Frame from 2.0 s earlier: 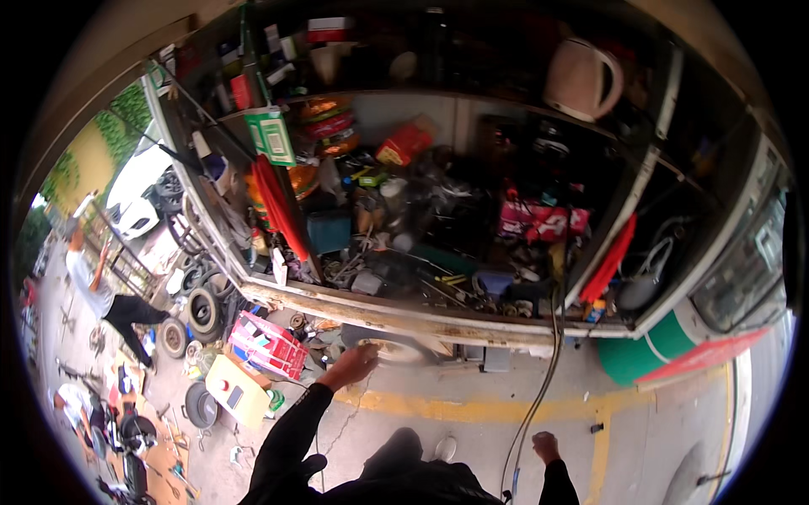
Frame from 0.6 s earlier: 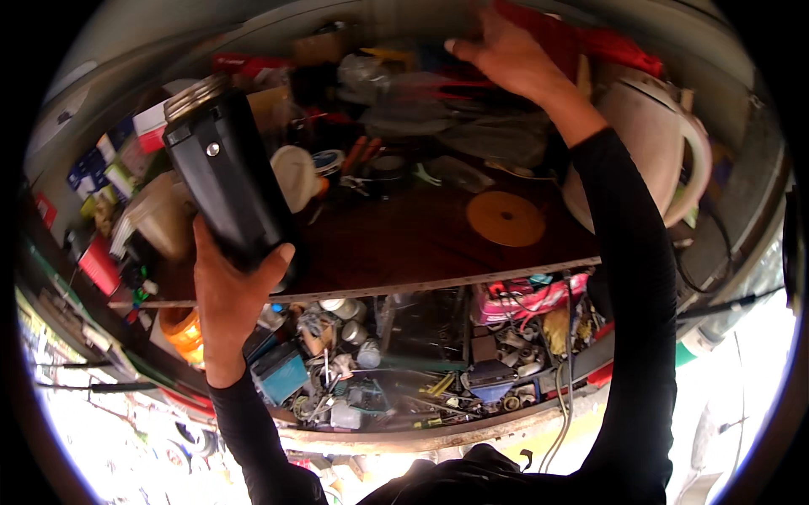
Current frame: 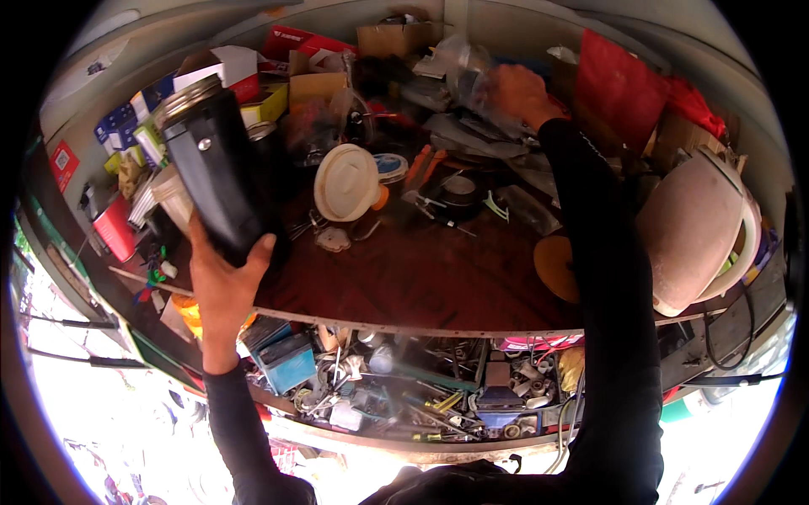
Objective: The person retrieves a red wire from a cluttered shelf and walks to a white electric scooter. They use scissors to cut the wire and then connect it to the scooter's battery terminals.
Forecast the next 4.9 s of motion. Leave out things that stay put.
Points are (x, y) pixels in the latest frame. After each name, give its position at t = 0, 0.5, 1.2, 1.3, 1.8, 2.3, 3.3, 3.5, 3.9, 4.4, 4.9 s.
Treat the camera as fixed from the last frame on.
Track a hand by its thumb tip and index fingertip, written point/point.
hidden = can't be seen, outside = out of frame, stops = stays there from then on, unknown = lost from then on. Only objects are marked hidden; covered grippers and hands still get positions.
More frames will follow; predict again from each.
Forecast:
black thermos flask: (219, 173) (223, 177) (202, 190) (204, 187) (221, 174) (228, 163) hidden hidden hidden hidden hidden
clear plastic parts bag: (470, 76) (555, 36) (559, 49) (559, 49) (559, 49) hidden hidden hidden hidden hidden hidden
red battery tester with leads: hidden (533, 108) (533, 108) (530, 108) (513, 80) outside outside outside outside outside outside
left hand: (261, 237)/(203, 201) (267, 244)/(207, 212) (241, 254)/(179, 231) (243, 253)/(179, 229) (260, 239)/(204, 205) (261, 226)/(197, 191) outside outside outside outside outside
right hand: (478, 98)/(493, 85) (557, 33)/(572, 37) (519, 95)/(530, 89) (520, 111)/(532, 105) (530, 88)/(547, 86) outside outside outside outside outside outside

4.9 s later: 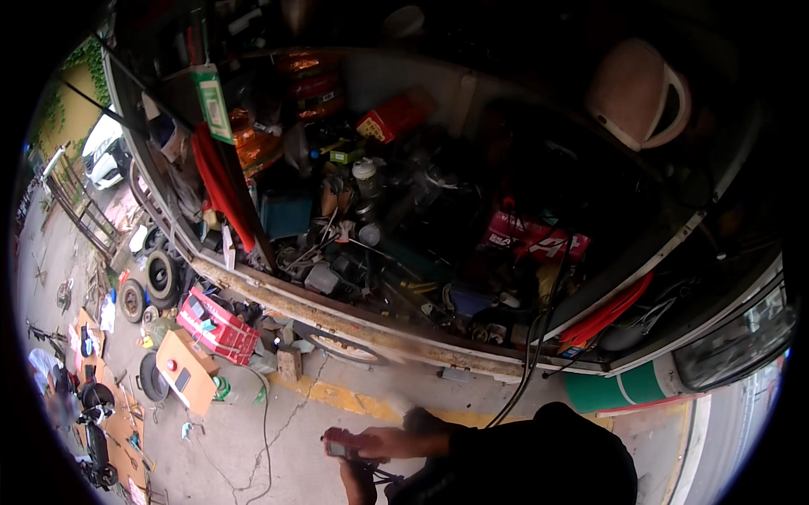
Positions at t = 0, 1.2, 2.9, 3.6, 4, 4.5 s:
red battery tester with leads: (341, 446) (298, 356) hidden hidden hidden hidden
left hand: (341, 450)/(354, 441) (300, 366)/(303, 344) (424, 475)/(421, 483) outside outside outside
right hand: (361, 457)/(358, 451) (323, 372)/(324, 322) (360, 75)/(366, 61) (346, 477)/(330, 470) (343, 425)/(342, 420) (199, 462)/(202, 456)

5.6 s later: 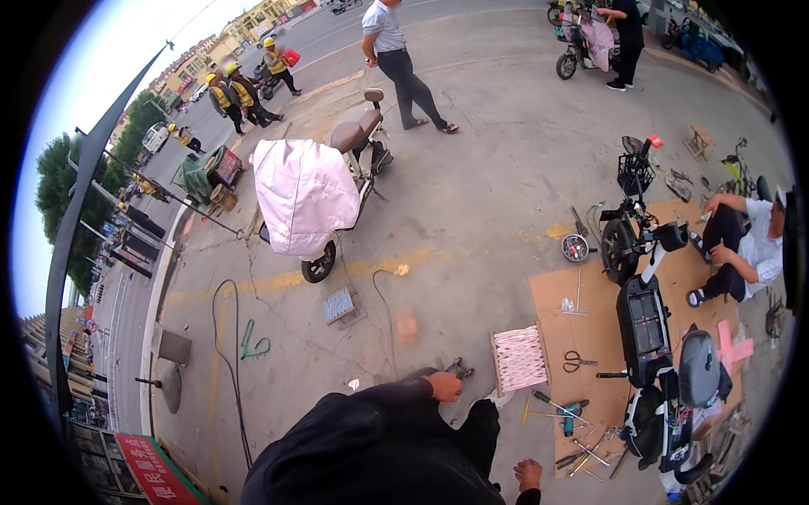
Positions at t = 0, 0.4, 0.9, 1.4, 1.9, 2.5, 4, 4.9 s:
large black-handled scissors: (578, 362) (578, 362) (578, 362) (586, 390) (575, 326) (491, 225) (396, 192) (387, 180)
left hand: (454, 402)/(451, 397) (497, 379)/(495, 377) (522, 353)/(538, 343) (532, 355)/(544, 355) (534, 356)/(540, 348) (373, 307)/(370, 313) (423, 250)/(423, 252) (425, 264)/(424, 265)
right hand: (525, 461)/(523, 459) (569, 406)/(566, 405) (566, 369)/(573, 373) (580, 389)/(579, 394) (571, 328)/(572, 328) (485, 228)/(487, 230) (396, 188)/(392, 188) (385, 180)/(382, 180)

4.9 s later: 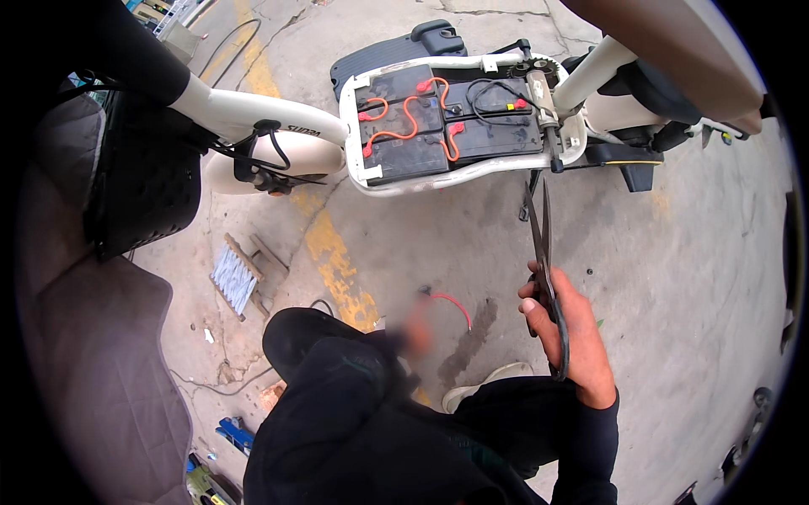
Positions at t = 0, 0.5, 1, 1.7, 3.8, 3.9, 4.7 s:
large black-handled scissors: (545, 280) (579, 271) (593, 286) (600, 285) (588, 265) (583, 260) (594, 274)
short red wire with ring terminal: (447, 298) (448, 294) (442, 294) (440, 295) (580, 215) (577, 210) (509, 223)
left hand: (414, 346)/(411, 344) (424, 345)/(422, 343) (420, 339)/(415, 338) (418, 346)/(415, 344) (575, 211)/(579, 216) (574, 210)/(577, 214) (588, 243)/(594, 240)
right hand: (527, 305)/(534, 273) (563, 291)/(569, 261) (575, 303)/(581, 274) (586, 301)/(594, 272) (583, 262)/(598, 241) (582, 260)/(596, 238) (596, 285)/(610, 257)

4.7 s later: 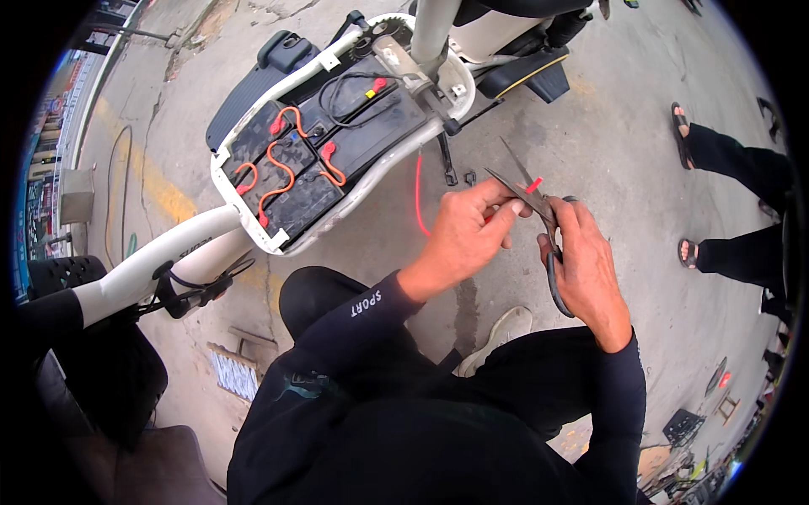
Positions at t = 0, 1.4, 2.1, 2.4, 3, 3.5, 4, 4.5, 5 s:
large black-handled scissors: (545, 217) (560, 229) (565, 225) (548, 230) (540, 235) (598, 231) (484, 277) stops
short red wire with ring terminal: (425, 225) (485, 290) (475, 283) (444, 328) (470, 281) (426, 289) (420, 246) (470, 213) (527, 278)
left hand: (518, 205)/(524, 197) (542, 200)/(541, 205) (543, 214)/(549, 227) (524, 202)/(526, 198) (522, 188)/(530, 202) (474, 184)/(487, 189) (512, 219)/(511, 215) (520, 262)/(512, 258) (527, 281)/(519, 271)
right hand: (549, 240)/(551, 204) (566, 242)/(559, 218) (575, 235)/(564, 205) (555, 244)/(551, 213) (526, 251)/(525, 213) (572, 229)/(582, 211) (543, 217)/(547, 181) (543, 257)/(542, 251) (549, 292)/(559, 289)

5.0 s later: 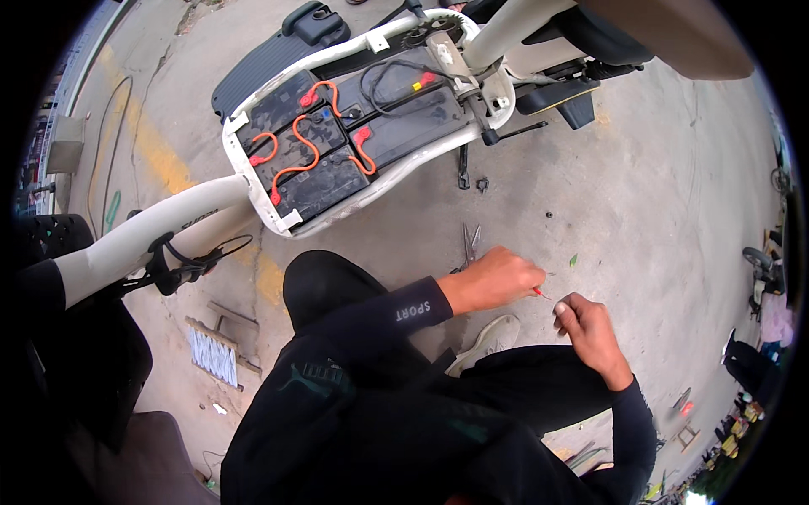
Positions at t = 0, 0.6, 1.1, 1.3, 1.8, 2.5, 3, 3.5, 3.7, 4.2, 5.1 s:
short red wire with ring terminal: (536, 290) (498, 317) (526, 300) (542, 256) (542, 210) (528, 198) (528, 198) (534, 204) (540, 200) (532, 192) (533, 182)
left hand: (536, 293)/(529, 282) (545, 290)/(538, 281) (557, 267)/(549, 259) (561, 231)/(549, 232) (361, 129)/(361, 121) (341, 126)/(342, 117) (354, 131)/(350, 121) (350, 130)/(351, 121) (347, 126)/(343, 122) (355, 109)/(349, 104) (424, 94)/(421, 84)
right hand: (556, 306)/(564, 304) (565, 295)/(579, 294) (566, 283)/(561, 272) (529, 265)/(523, 248) (537, 229)/(515, 233) (529, 218)/(502, 225) (527, 221)/(503, 225) (533, 223)/(519, 247) (537, 218)/(524, 243) (532, 214)/(515, 228) (535, 208)/(514, 207)

